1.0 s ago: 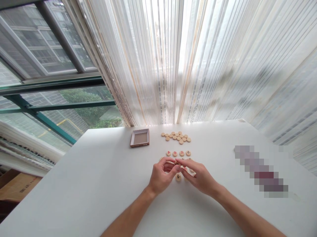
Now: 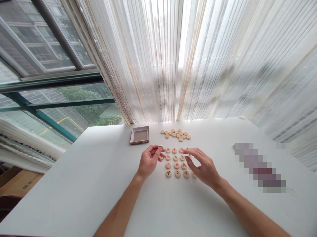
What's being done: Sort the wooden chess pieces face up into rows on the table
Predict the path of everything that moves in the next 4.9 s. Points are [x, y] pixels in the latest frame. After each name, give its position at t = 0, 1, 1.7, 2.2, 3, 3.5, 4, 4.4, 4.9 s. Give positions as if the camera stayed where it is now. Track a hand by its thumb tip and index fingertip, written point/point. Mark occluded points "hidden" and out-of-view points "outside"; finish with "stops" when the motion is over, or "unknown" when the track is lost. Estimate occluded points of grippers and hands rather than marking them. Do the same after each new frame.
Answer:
round wooden chess piece with black character: [161, 147] [177, 162] [177, 163] [175, 161] [177, 160] [177, 160] [178, 165] [177, 160] [175, 161]
left hand: [162, 148]/[162, 148] [181, 168]/[180, 162] [176, 161]/[176, 160] [178, 164]/[175, 161] [178, 165]/[178, 159] [179, 165]/[177, 158] [182, 170]/[180, 163] [179, 165]/[179, 157] [178, 164]/[176, 160]
right hand: [188, 159]/[182, 152] [181, 163]/[179, 162] [179, 168]/[176, 162] [179, 168]/[174, 162] [181, 165]/[178, 159] [182, 164]/[178, 159] [181, 163]/[181, 164] [182, 164]/[179, 159] [180, 167]/[176, 163]

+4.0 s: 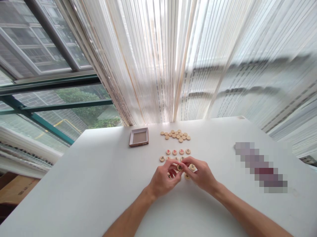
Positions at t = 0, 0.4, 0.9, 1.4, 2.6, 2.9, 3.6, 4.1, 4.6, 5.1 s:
round wooden chess piece with black character: [179, 167] [178, 162] [176, 163] [178, 163] [159, 162] [160, 167] hidden hidden [162, 169] [162, 169]
left hand: [183, 173]/[181, 164] [180, 167]/[180, 158] [179, 166]/[177, 162] [175, 163]/[178, 159] [160, 165]/[160, 161] [162, 169]/[163, 167] [164, 168]/[164, 166] [164, 168]/[164, 166] [161, 156]/[162, 158] [161, 155]/[161, 157]
right hand: [182, 165]/[181, 166] [183, 166]/[180, 161] [180, 169]/[177, 165] [181, 168]/[179, 162] [189, 158]/[185, 156] [189, 158]/[185, 156] [190, 158]/[185, 156] [191, 155]/[187, 153] [196, 145]/[191, 136] [191, 143]/[188, 140]

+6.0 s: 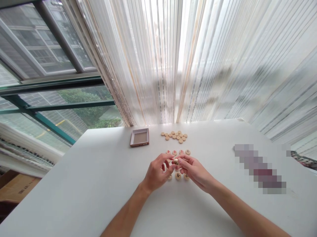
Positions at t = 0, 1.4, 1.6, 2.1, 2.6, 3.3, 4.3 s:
right hand: [179, 159]/[175, 161] [177, 165]/[174, 159] [178, 166]/[172, 158] [178, 164]/[174, 156] [178, 164]/[175, 160] [179, 163]/[178, 164] [175, 169]/[173, 164]

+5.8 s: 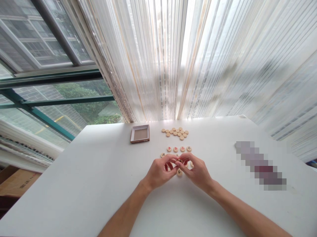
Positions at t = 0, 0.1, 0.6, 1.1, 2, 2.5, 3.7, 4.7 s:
left hand: [178, 167]/[179, 160] [179, 168]/[179, 160] [178, 165]/[177, 157] [178, 163]/[177, 155] [177, 162]/[176, 158] [176, 160]/[175, 160] [178, 166]/[177, 158] [178, 167]/[177, 159]

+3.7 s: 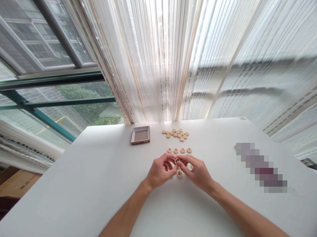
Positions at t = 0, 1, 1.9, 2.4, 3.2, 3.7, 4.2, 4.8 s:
round wooden chess piece with black character: [176, 161] [177, 162] [176, 159] [176, 160] [186, 148] [175, 144] stops
left hand: [179, 167]/[177, 159] [178, 168]/[177, 161] [177, 165]/[176, 157] [174, 160]/[175, 159] [158, 147]/[159, 148] stops
right hand: [179, 163]/[176, 158] [180, 163]/[176, 161] [181, 165]/[175, 158] [180, 165]/[176, 159] [187, 147]/[189, 147] [175, 143]/[177, 143] [180, 135]/[180, 137] [181, 140]/[183, 141]

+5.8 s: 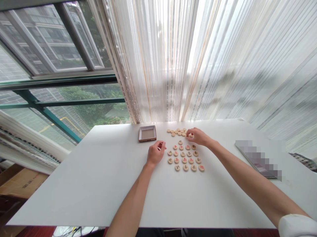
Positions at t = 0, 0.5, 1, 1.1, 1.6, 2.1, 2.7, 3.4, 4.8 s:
round wooden chess piece with red character: [190, 136] [180, 149] [183, 153] stops
left hand: [165, 143]/[166, 145] [179, 153]/[179, 148] [182, 157]/[182, 154] [182, 157]/[181, 154] [181, 156]/[179, 153] [180, 155]/[179, 152] [182, 154]/[182, 152] [182, 153]/[182, 152] [184, 157]/[184, 150]
right hand: [188, 138]/[188, 137] [182, 153]/[182, 151] [187, 156]/[183, 154] [189, 154]/[186, 152] [194, 139]/[190, 136] [189, 154]/[185, 150] [186, 158]/[184, 153] [186, 157]/[185, 153] [187, 155]/[185, 152]

